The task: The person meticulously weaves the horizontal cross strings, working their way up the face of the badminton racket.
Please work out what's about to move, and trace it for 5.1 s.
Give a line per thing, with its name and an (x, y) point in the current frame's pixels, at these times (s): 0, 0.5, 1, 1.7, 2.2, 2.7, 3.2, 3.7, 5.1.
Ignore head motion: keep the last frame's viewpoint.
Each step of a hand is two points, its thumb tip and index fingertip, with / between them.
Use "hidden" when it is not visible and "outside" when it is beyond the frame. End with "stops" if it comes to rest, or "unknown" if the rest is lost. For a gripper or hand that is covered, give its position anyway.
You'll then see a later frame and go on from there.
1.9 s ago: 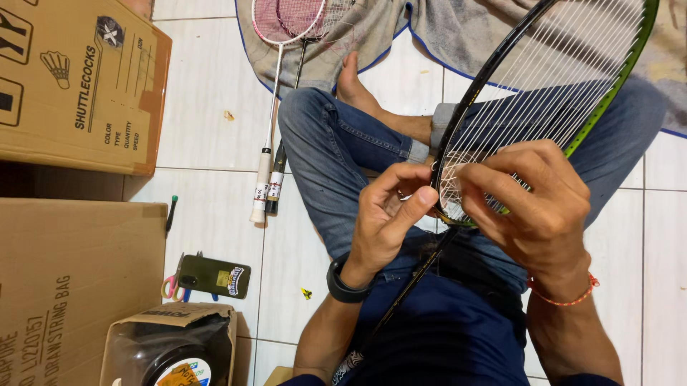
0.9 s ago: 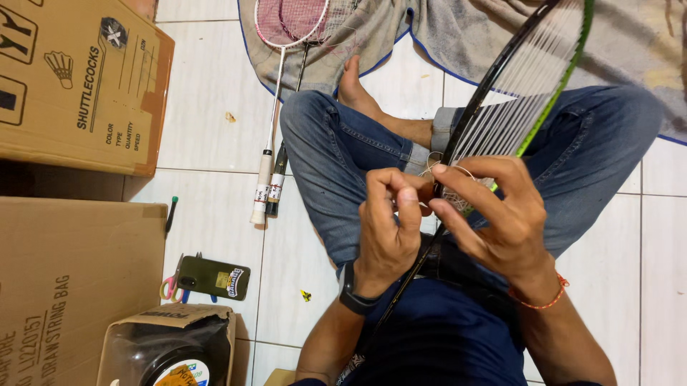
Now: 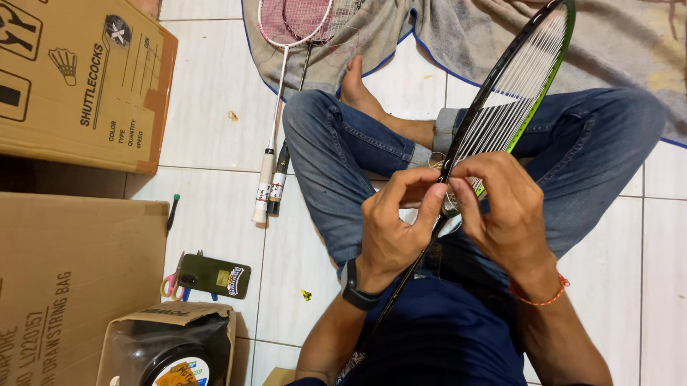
green and black badminton racket: (500, 116) (497, 114) (493, 115) (423, 104) (430, 100) (240, 101) (374, 103) (413, 103) (416, 107)
white racket string: (444, 177) (444, 181) (441, 179) (456, 185) (431, 160) (436, 137) (459, 178) (441, 150) (469, 228)
left hand: (441, 189)/(434, 173) (437, 186)/(430, 175) (427, 180)/(429, 179) (391, 191)/(419, 212) (424, 202)/(451, 210) (310, 186)/(337, 165) (390, 189)/(415, 180) (417, 202)/(432, 189) (424, 212)/(450, 195)
right hand: (456, 173)/(459, 177) (454, 173)/(451, 169) (446, 179)/(454, 174) (569, 231)/(602, 261) (499, 187)/(508, 214) (549, 127)/(555, 158) (488, 175)/(512, 211) (473, 174)/(465, 202) (480, 219)/(478, 217)

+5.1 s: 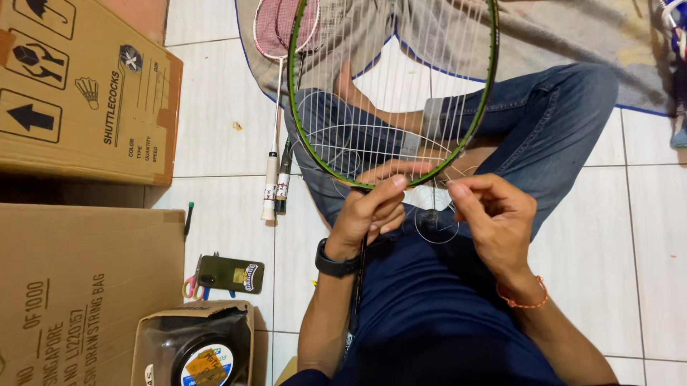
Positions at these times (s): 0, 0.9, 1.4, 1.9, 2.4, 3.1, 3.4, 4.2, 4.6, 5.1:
green and black badminton racket: (389, 94) (392, 124) (394, 130) (398, 129) (405, 119) (399, 92) (413, 94) (423, 100) stops
white racket string: (445, 193) (451, 202) (451, 204) (447, 202) (448, 203) (431, 154) (433, 153) (423, 154) (416, 157) (409, 155)
left hand: (403, 180)/(426, 166) (411, 181)/(435, 173) (413, 183)/(436, 176) (416, 185)/(439, 178) (420, 188)/(439, 167) (413, 175)/(427, 155) (419, 180)/(412, 147) (419, 177)/(397, 145) (399, 169)/(389, 145) (387, 167)/(362, 140)
right hand: (453, 184)/(452, 183) (465, 190)/(466, 197) (462, 190)/(465, 201) (458, 189)/(456, 189) (460, 187)/(454, 192) (474, 163)/(491, 146) (453, 169)/(461, 143) (440, 163)/(451, 135) (433, 172)/(442, 146) (417, 171)/(432, 147)

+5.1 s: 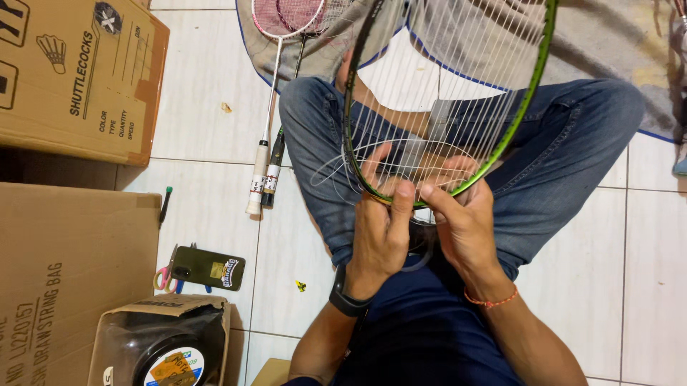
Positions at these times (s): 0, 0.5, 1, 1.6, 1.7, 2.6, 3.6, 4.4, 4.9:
green and black badminton racket: (442, 105) (456, 105) (467, 107) (478, 108) (479, 108) (505, 112) (485, 113) stops
white racket string: (421, 167) (425, 170) (424, 177) (430, 176) (429, 176) (435, 171) (423, 174) (428, 184) (416, 185)
left hand: (398, 182)/(371, 146) (403, 196)/(389, 197) (421, 192)/(413, 196) (419, 192)/(420, 192) (416, 190)/(418, 190) (415, 189)/(421, 191) (399, 195)/(405, 194) (393, 195)/(370, 175) (386, 196)/(364, 167)
right hand: (425, 184)/(444, 159) (436, 201)/(443, 173) (438, 201)/(445, 167) (431, 197)/(436, 165) (427, 197)/(431, 168) (431, 189)/(430, 169) (525, 206)/(489, 172) (460, 212)/(469, 207) (416, 198)/(419, 201)

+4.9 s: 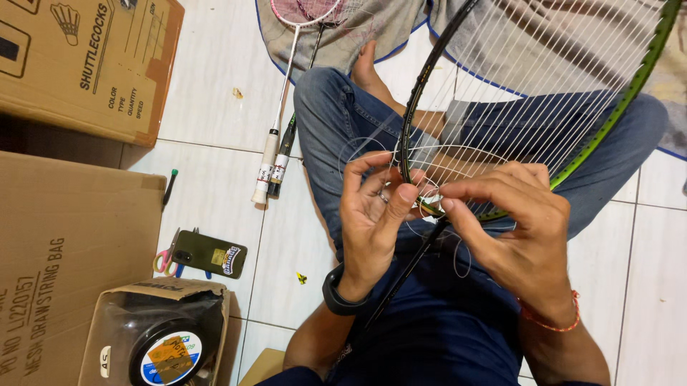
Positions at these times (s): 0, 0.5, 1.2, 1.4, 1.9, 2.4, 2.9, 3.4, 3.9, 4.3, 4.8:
green and black badminton racket: (517, 113) (521, 114) (533, 110) (537, 115) (534, 112) (533, 113) (531, 112) (534, 109) (538, 114) (462, 83) (425, 76)
white racket string: (442, 182) (432, 170) (451, 176) (446, 179) (441, 177) (442, 178) (430, 169) (401, 170) (428, 197) (478, 161) (464, 184)
left hand: (411, 191)/(388, 161) (416, 195)/(392, 168) (425, 196)/(424, 170) (419, 196)/(425, 175) (418, 194)/(421, 176) (422, 196)/(424, 179) (419, 193)/(422, 172) (384, 187)/(392, 184) (408, 192)/(401, 239) (410, 164)/(442, 172) (410, 161)/(436, 160)
right hand: (442, 195)/(445, 198) (439, 182)/(437, 175) (484, 221)/(492, 205) (459, 174)/(463, 178) (451, 162)/(455, 171) (454, 160)/(459, 168) (433, 172)/(440, 180) (427, 196)/(431, 178) (572, 243)/(578, 250) (494, 196)/(518, 168) (484, 185)/(477, 208)

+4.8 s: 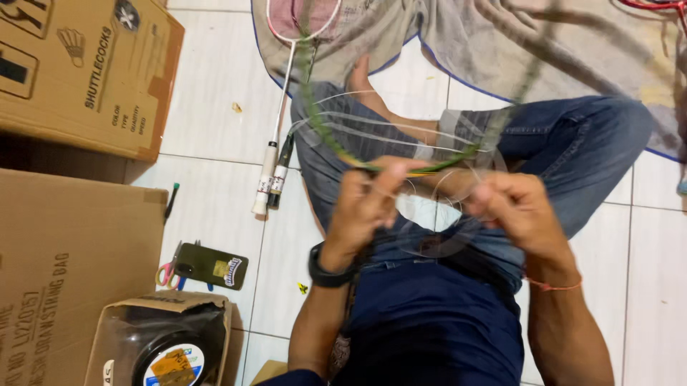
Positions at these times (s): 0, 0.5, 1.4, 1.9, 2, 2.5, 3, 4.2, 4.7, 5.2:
green and black badminton racket: (413, 86) (394, 90) (462, 97) (373, 86) (358, 87) (438, 98) (534, 143) (384, 76) (315, 60) (343, 60)
white racket string: (456, 188) (464, 193) (468, 196) (493, 167) (464, 180) (441, 193) (505, 187) (434, 169) (486, 124) (473, 192)
left hand: (402, 167)/(428, 165) (397, 175)/(424, 169) (441, 189)/(439, 163) (378, 163)/(370, 130) (356, 156)/(360, 130) (417, 177)/(405, 138) (489, 216)/(492, 185) (409, 159)/(418, 150) (352, 129)/(365, 142) (391, 147)/(393, 155)
right hand: (476, 189)/(471, 211) (474, 182)/(459, 198) (455, 219)/(457, 219) (578, 151)/(591, 125) (593, 143)/(615, 122) (433, 212)/(438, 202) (644, 12)/outside (438, 160)/(435, 153) (670, 138)/(650, 141) (532, 191)/(530, 207)

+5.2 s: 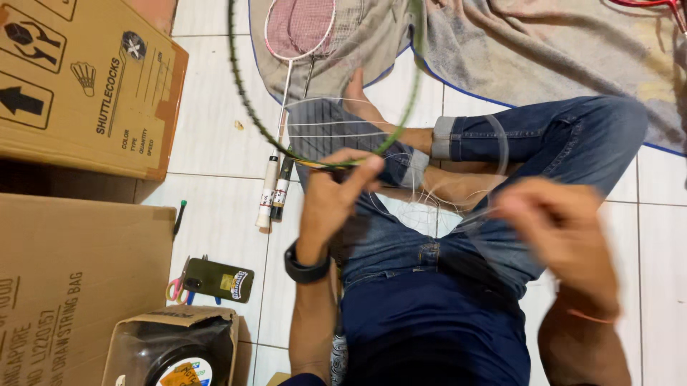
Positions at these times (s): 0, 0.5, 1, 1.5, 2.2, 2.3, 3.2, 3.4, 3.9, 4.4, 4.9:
green and black badminton racket: (324, 80) (348, 85) (322, 86) (363, 86) (397, 105) stops
white racket string: (462, 198) (464, 181) (462, 176) (462, 192) (442, 195) stops
left hand: (375, 159)/(379, 166) (394, 174)/(388, 188) (371, 170)/(365, 183) (381, 161)/(399, 153) (409, 189)/(431, 171) stops
right hand: (515, 196)/(514, 211) (566, 193)/(562, 177) outside/(672, 219) (509, 234)/(503, 239) (446, 198)/(448, 197) (447, 197)/(450, 196) (443, 189)/(444, 194) (448, 190)/(450, 197) (445, 189)/(447, 197) (448, 189)/(449, 196) (441, 189)/(441, 191)

